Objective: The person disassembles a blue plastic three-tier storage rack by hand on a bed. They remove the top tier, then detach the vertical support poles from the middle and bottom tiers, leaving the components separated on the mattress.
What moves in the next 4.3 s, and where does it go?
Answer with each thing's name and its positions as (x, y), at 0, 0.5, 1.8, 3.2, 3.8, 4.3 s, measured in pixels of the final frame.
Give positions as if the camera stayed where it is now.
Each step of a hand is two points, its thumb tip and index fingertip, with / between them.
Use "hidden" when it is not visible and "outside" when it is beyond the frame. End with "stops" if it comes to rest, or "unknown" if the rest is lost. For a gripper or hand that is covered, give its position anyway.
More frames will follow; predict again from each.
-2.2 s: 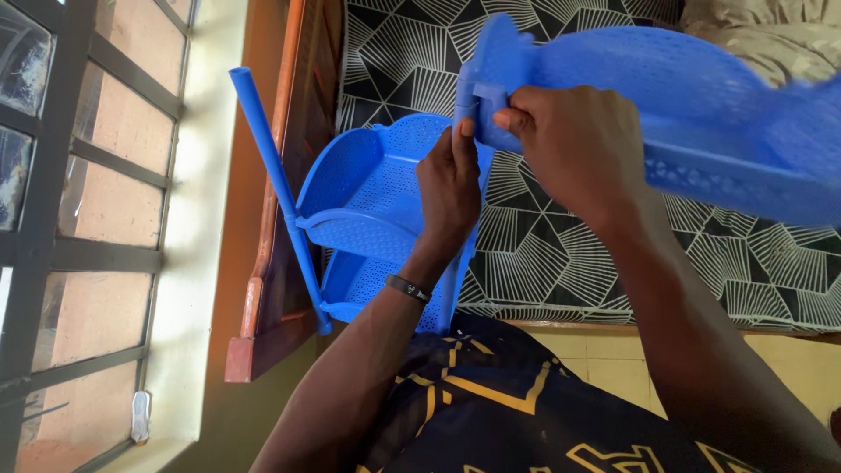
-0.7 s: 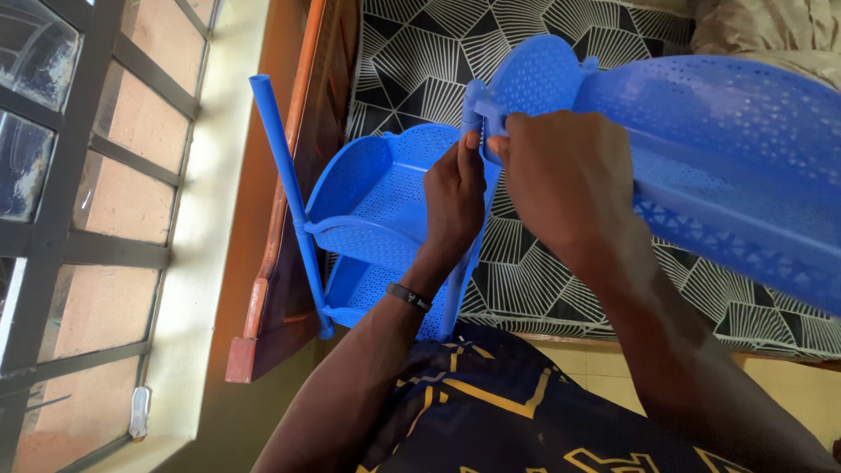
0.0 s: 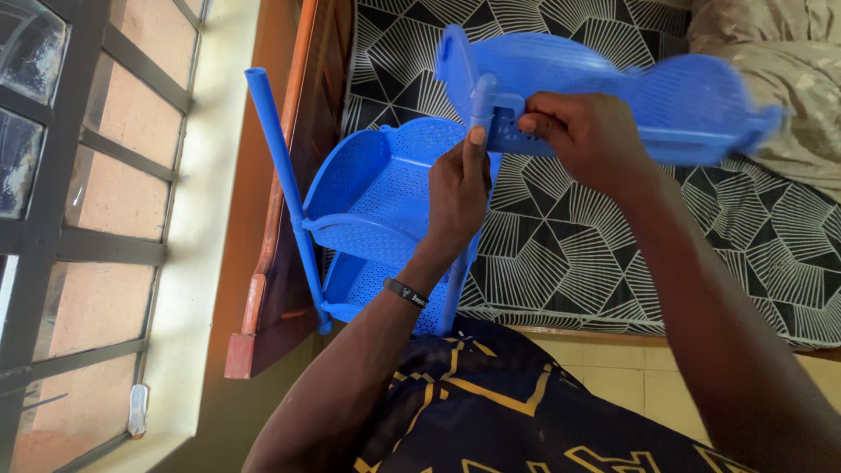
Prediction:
blue perforated basket tray: (605, 99) (666, 138) (615, 83) (651, 114) (639, 112) (617, 90)
left hand: (475, 130)/(483, 180) (469, 127)/(481, 173) (463, 132)/(477, 181) (471, 133)/(486, 187) (484, 152)/(490, 153) (476, 133)/(490, 189)
right hand: (516, 119)/(529, 122) (501, 123)/(529, 138) (489, 101)/(500, 108) (493, 119)/(503, 91) (473, 117)/(482, 108) (480, 128)/(481, 113)

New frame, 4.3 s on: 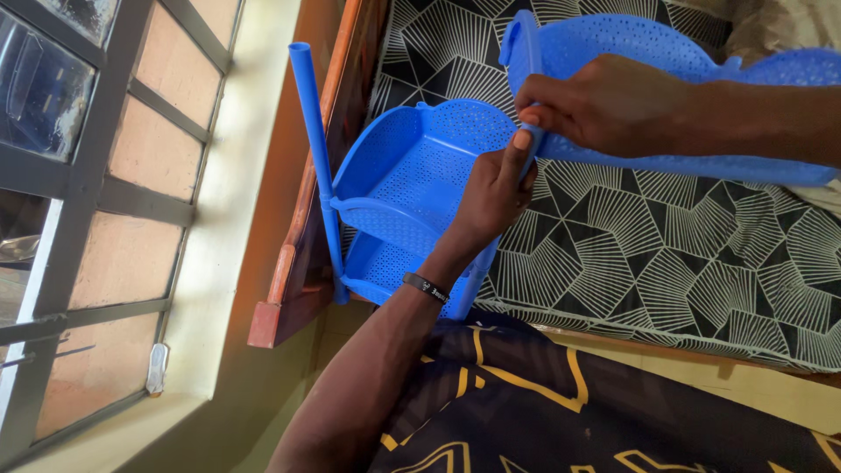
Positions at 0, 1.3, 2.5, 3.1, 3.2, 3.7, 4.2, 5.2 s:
blue perforated basket tray: (677, 105) (631, 75) (600, 50) (648, 8) (621, 26) (633, 87) (693, 166) (694, 193)
blue plastic tiered rack: (414, 204) (397, 205) (401, 200) (397, 197) (395, 201) (399, 198) (421, 191) (466, 125)
blue plastic support pole: (313, 121) (271, 138) (267, 142) (266, 148) (265, 151) (272, 136) (283, 136) hidden
left hand: (519, 132)/(521, 190) (467, 124)/(486, 183) (476, 130)/(493, 188) (445, 128)/(471, 182) (445, 130)/(472, 182) (453, 137)/(476, 180) (460, 286)/(458, 240) (477, 219)/(477, 220)
right hand: (527, 126)/(528, 111) (469, 65)/(521, 101) (480, 65)/(534, 98) outside outside outside/(717, 46) outside/(804, 130) (712, 240)/(713, 237)

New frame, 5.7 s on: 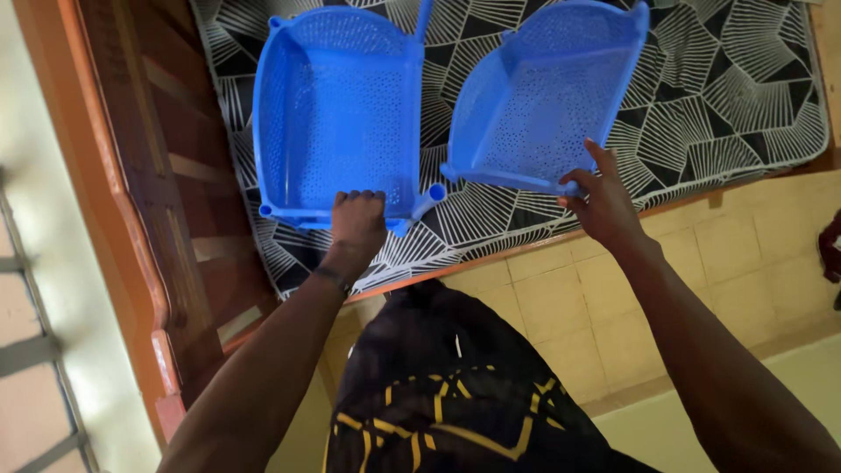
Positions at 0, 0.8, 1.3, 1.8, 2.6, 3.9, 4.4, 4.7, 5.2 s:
blue perforated basket tray: (549, 102) (587, 83) (535, 107) (543, 100) (534, 111) stops
blue plastic tiered rack: (342, 121) (352, 122) (352, 122) (352, 122) (352, 122) (306, 173) (312, 173) (307, 165) (283, 144)
blue plastic support pole: hidden hidden hidden hidden hidden (282, 133) (286, 133) (277, 155) (185, 122)
left hand: (379, 216)/(380, 203) (513, 214)/(509, 200) (489, 167)/(473, 156) (502, 141)/(480, 130) (416, 264)/(416, 269) (280, 173)/(280, 176) (291, 165)/(276, 149) (275, 183)/(274, 182) (232, 190)/(221, 185)
right hand: (557, 201)/(565, 182) (529, 164)/(545, 150) (587, 138)/(603, 123) (583, 132)/(579, 119) (486, 205)/(491, 188) (339, 125)/(342, 120) (343, 145)/(344, 138) (352, 146)/(352, 141) (337, 152)/(343, 151)

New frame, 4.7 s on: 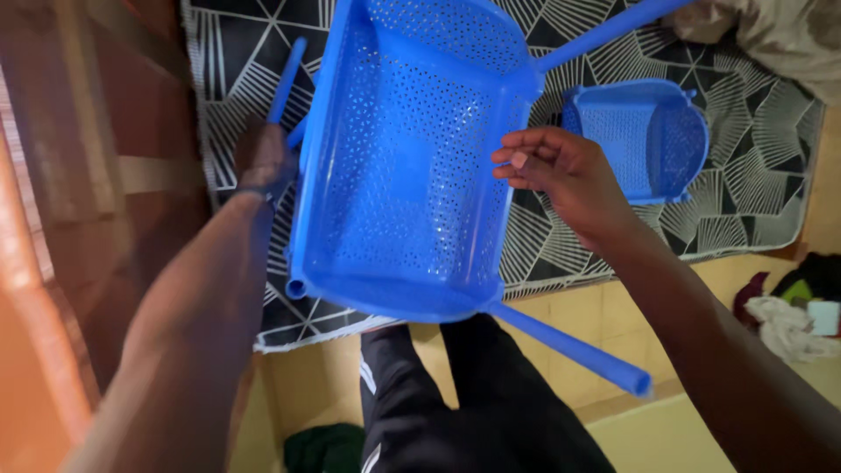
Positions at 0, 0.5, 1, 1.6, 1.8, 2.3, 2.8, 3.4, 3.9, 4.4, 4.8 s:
blue plastic tiered rack: (414, 164) (447, 152) (440, 225) (500, 193) (517, 218) (512, 272) (511, 263) (435, 277) (423, 408) (408, 387) (407, 399)
blue plastic support pole: (282, 92) (229, 49) (466, 176) (534, 328) (535, 345) (553, 241) (512, 231) (485, 277) (482, 306) (519, 373) (515, 279)
left hand: (285, 142)/(280, 138) (344, 232)/(315, 215) (510, 273)/(468, 241) (408, 324)/(346, 266) (440, 348)/(400, 297) (507, 381)/(453, 336) (486, 354)/(428, 315) (444, 381)/(355, 300) outside/(321, 404) (365, 470)/(339, 366) (383, 465)/(354, 374)
right hand: (518, 159)/(506, 145) (558, 195)/(532, 180) (489, 214)/(474, 199) (587, 428)/(538, 375) (598, 448)/(546, 395) (593, 375)/(551, 340) (492, 391)/(482, 352) outside/(448, 443) outside outside (640, 463)/(498, 420)

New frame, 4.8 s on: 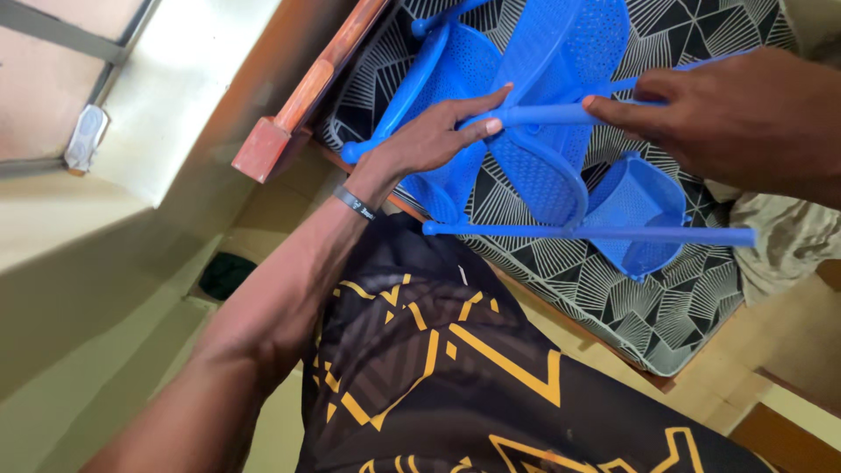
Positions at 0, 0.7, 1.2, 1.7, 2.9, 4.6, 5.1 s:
blue plastic tiered rack: (519, 125) (500, 129) (496, 127) (511, 129) (509, 140) (498, 133) (501, 134)
blue plastic support pole: (605, 113) (612, 128) (655, 85) (650, 104) (462, 215) (520, 212) (526, 209)
left hand: (497, 132)/(508, 91) (511, 142)/(524, 105) (518, 137)/(524, 97) (517, 145)/(523, 107) (492, 132)/(439, 88) (521, 67)/(521, 18) (529, 69)/(528, 22)
right hand: (656, 139)/(601, 109) (594, 145)/(600, 124) (573, 107)/(603, 101) (554, 139)/(566, 124) (534, 162)/(543, 165) unknown

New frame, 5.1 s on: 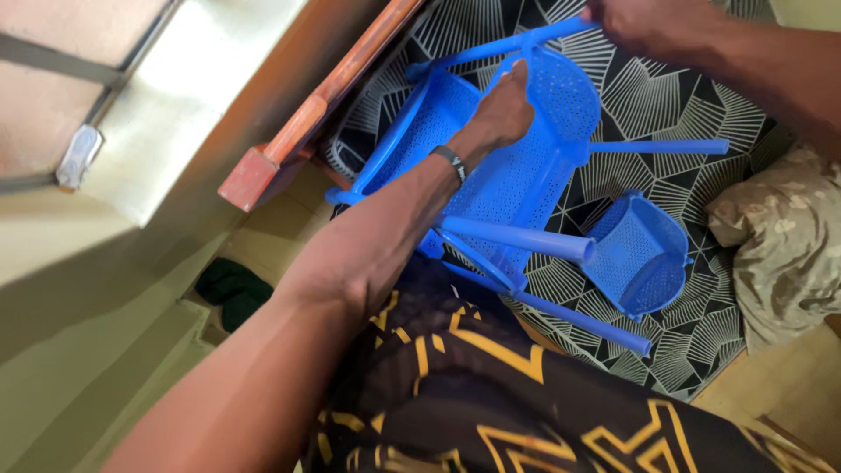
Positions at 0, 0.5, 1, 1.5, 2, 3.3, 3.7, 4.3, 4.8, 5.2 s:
blue plastic tiered rack: (493, 164) (504, 184) (491, 188) (499, 191) (521, 190) (459, 178) (476, 180) (467, 189) (462, 194) (455, 189)
blue plastic support pole: (516, 238) (496, 216) (512, 199) (513, 94) (547, 97) (527, 75) (542, 72) (585, 69) (566, 73) (594, 63)
left hand: (519, 104)/(519, 60) (509, 90)/(528, 98) (427, 249)/(431, 200) (460, 153)/(457, 134) (495, 156)/(486, 137) (494, 133)/(461, 120) (489, 139)/(456, 132) (499, 167)/(480, 142) (486, 170)/(467, 145) (493, 167)/(473, 143)

